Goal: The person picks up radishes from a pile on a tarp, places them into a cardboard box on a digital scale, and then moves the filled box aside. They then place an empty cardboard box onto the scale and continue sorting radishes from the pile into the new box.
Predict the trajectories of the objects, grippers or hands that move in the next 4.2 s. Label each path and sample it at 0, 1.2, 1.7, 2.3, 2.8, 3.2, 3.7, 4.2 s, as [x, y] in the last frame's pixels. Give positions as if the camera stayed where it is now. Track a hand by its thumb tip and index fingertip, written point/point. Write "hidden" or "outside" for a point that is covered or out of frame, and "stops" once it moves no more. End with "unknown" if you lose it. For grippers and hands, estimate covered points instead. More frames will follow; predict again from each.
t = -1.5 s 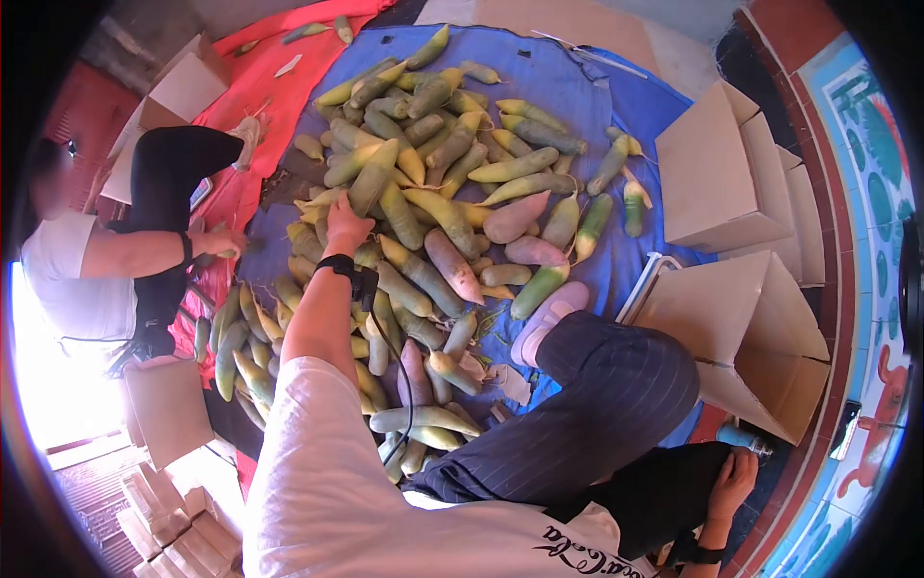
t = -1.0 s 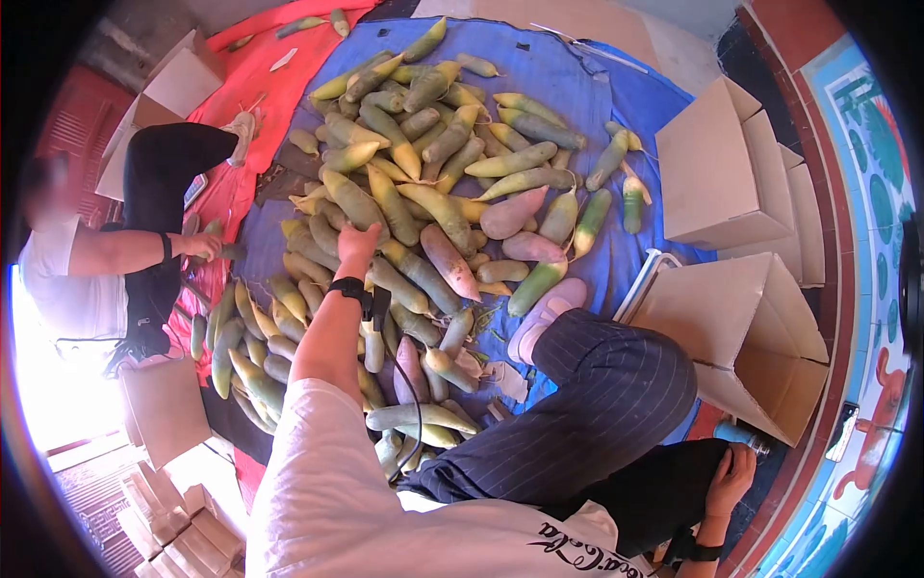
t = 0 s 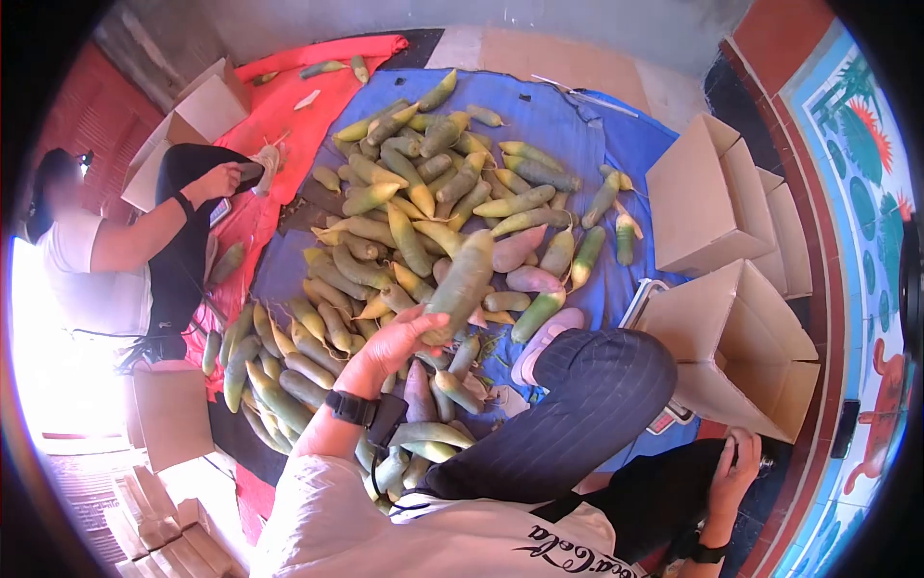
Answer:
plump green radish: [461, 285] [797, 395] [743, 341] hidden hidden hidden hidden hidden
left hand: [444, 313]/[450, 316] [717, 396]/[722, 363] [703, 395]/[705, 371] [707, 385]/[711, 360] [744, 368]/[752, 347] [504, 302]/[499, 293] [460, 332]/[457, 337] [457, 306]/[461, 318]
right hand: [733, 443]/[735, 432] [790, 444]/[819, 420] [757, 370]/[771, 348] [787, 367]/[783, 363] [754, 455]/[756, 450] [741, 455]/[743, 451] stops

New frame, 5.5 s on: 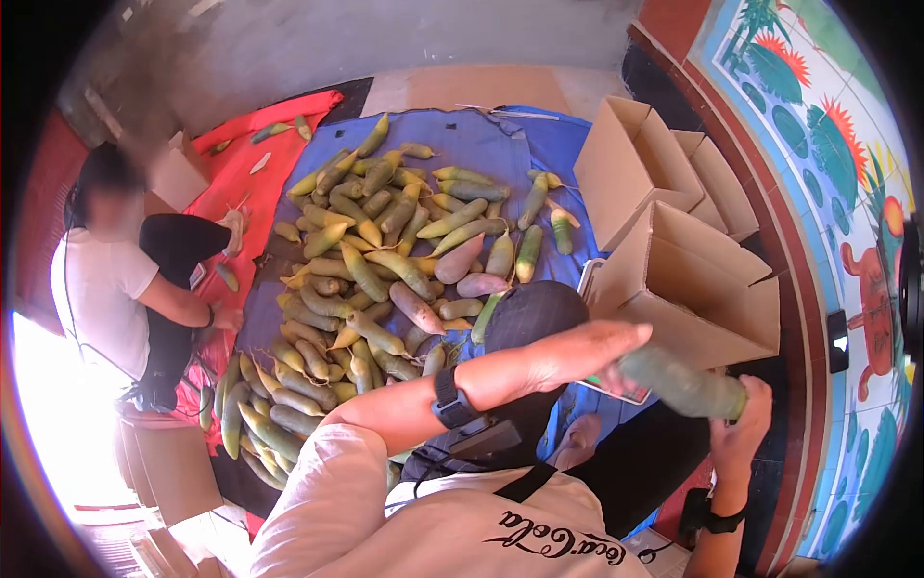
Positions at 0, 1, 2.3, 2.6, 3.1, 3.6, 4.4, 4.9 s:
dark green radish: [681, 383] [697, 282] hidden hidden hidden hidden hidden hidden
long tapered green-yellow radish: [418, 435] [418, 435] [418, 435] [418, 435] [420, 433] [425, 343] [429, 364] [430, 361]
left hand: [649, 329]/[649, 360] [655, 342]/[672, 308] [415, 351]/[415, 340] [412, 400]/[397, 389] [395, 455]/[383, 438] [403, 373]/[395, 376] [411, 365]/[407, 368] [419, 359]/[408, 359]
right hand: [721, 408]/[745, 378] [720, 317]/[726, 297] [715, 386]/[715, 380] stops

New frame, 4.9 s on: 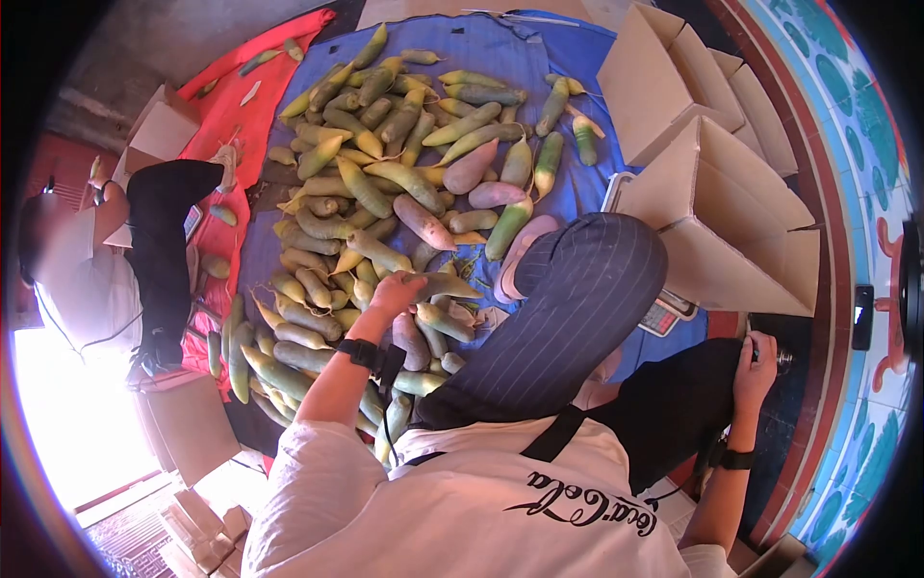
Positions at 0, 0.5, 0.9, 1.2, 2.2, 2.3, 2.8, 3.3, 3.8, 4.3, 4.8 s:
long tapered green-yellow radish: [437, 285] [488, 195] [671, 298] [738, 279] hidden hidden hidden hidden hidden hidden hidden
curved green radish with yellow tip: [403, 286] [403, 286] [403, 286] [403, 286] [403, 286] [403, 286] [403, 286] [403, 286] [403, 286] [389, 279] [389, 273]
left hand: [426, 281]/[414, 281] [373, 208]/[401, 206] [607, 253]/[615, 250] [681, 249]/[678, 217] [656, 262]/[662, 253] [638, 243]/[653, 241] [369, 276]/[371, 279] [402, 316]/[397, 311] [424, 297]/[427, 291] [424, 297]/[426, 290] [395, 295]/[403, 279]
right hand: [751, 340]/[752, 334] [774, 335]/[777, 322] [721, 362]/[751, 315] [793, 358]/[810, 336] [792, 264]/[792, 263] [799, 279]/[799, 273] [762, 349]/[764, 340] stops

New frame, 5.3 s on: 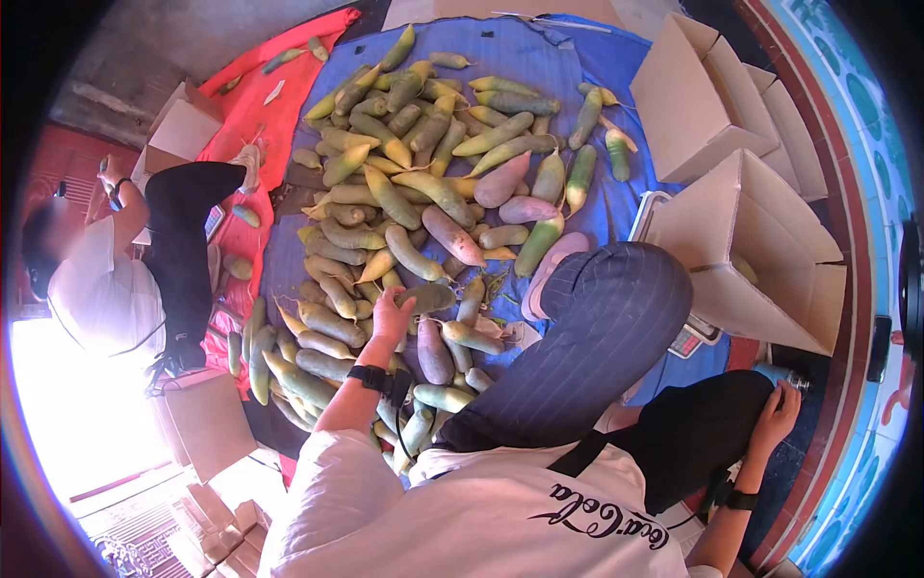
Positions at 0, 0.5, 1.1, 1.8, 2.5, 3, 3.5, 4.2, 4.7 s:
curved green radish with yellow tip: [426, 298] [431, 303] [412, 210] [584, 253] [857, 295] [770, 263] [749, 264] stops
left hand: [413, 300]/[401, 289] [433, 314]/[411, 310] [361, 235]/[386, 245] [458, 262]/[503, 270] [713, 303]/[719, 253] [703, 328]/[713, 306] [704, 335]/[711, 308] [710, 329]/[708, 319] [448, 233]/[458, 233]
right hand: [780, 389]/[782, 383] [780, 391]/[782, 386] [800, 398]/[837, 359] [749, 390]/[801, 324] [850, 358]/[857, 364] [797, 283]/[804, 286] [819, 301]/[819, 307] [767, 363]/[767, 379] [784, 373]/[778, 384]

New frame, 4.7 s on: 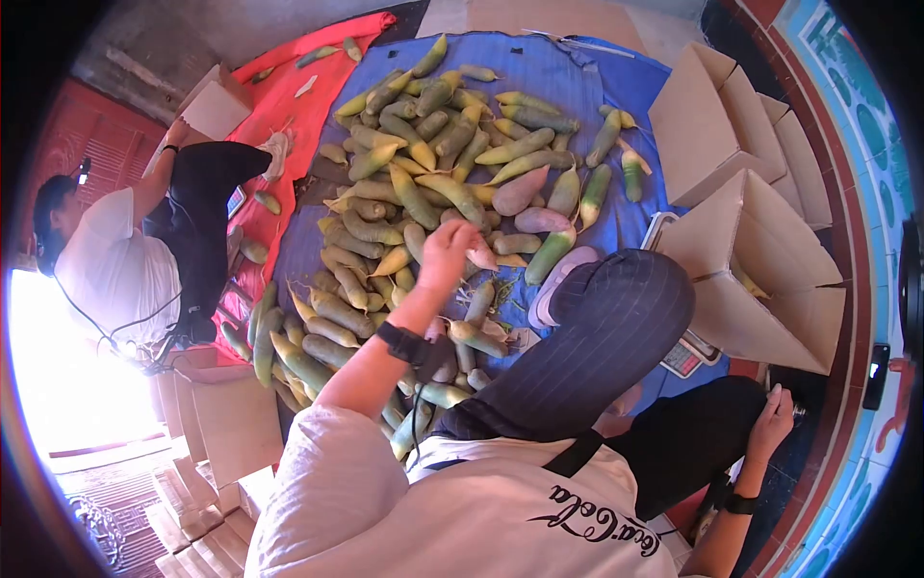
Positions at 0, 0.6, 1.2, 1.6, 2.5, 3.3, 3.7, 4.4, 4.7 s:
green radish with pointed yellow tip: [413, 197] [413, 197] [413, 197] [413, 197] [414, 194] [418, 220] [440, 303] [539, 264] [627, 402]
left hand: [467, 229]/[476, 230] [408, 294]/[390, 282] [420, 297]/[421, 320] [416, 294]/[420, 314] [422, 211]/[400, 189] [429, 226]/[408, 225] [447, 315]/[426, 307] [504, 304]/[524, 257] [583, 428]/[635, 378]
right hand: [779, 387]/[773, 399] [779, 394]/[774, 405] [777, 387]/[774, 398] [777, 389]/[774, 400] [778, 387]/[777, 394] [777, 382]/[775, 393] [777, 382]/[775, 392] [755, 385]/[770, 372] [645, 449]/[693, 388]

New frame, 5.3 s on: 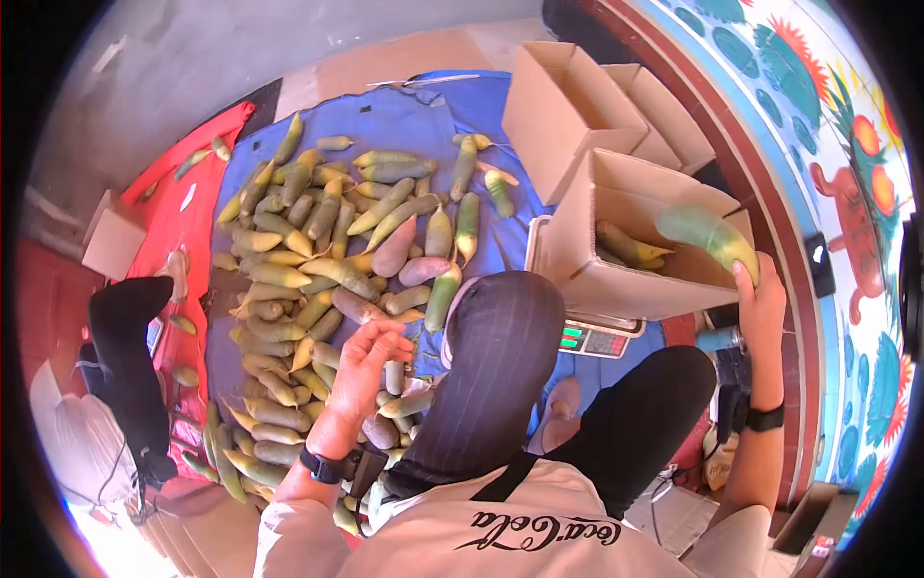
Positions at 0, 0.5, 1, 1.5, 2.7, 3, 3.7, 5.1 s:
green radish with pointed yellow tip: [707, 238] [653, 254] hidden hidden hidden hidden hidden hidden
thick grey-green radish: [269, 344] [269, 344] [269, 344] [269, 344] [269, 350] [304, 374] [307, 361] [741, 319]
left hand: [398, 338]/[407, 330] [360, 389]/[364, 394] [343, 387]/[345, 389] [300, 357]/[296, 355] [280, 352]/[290, 357] [322, 398]/[328, 399] [310, 358]/[325, 362] [580, 390]/[611, 345]
right hand: [740, 265]/[751, 260] [715, 253]/[717, 250] [727, 316]/[729, 314] [715, 333]/[716, 338] [730, 336]/[737, 339] [722, 335]/[727, 343] [720, 340]/[722, 346] [754, 369]/[792, 335]

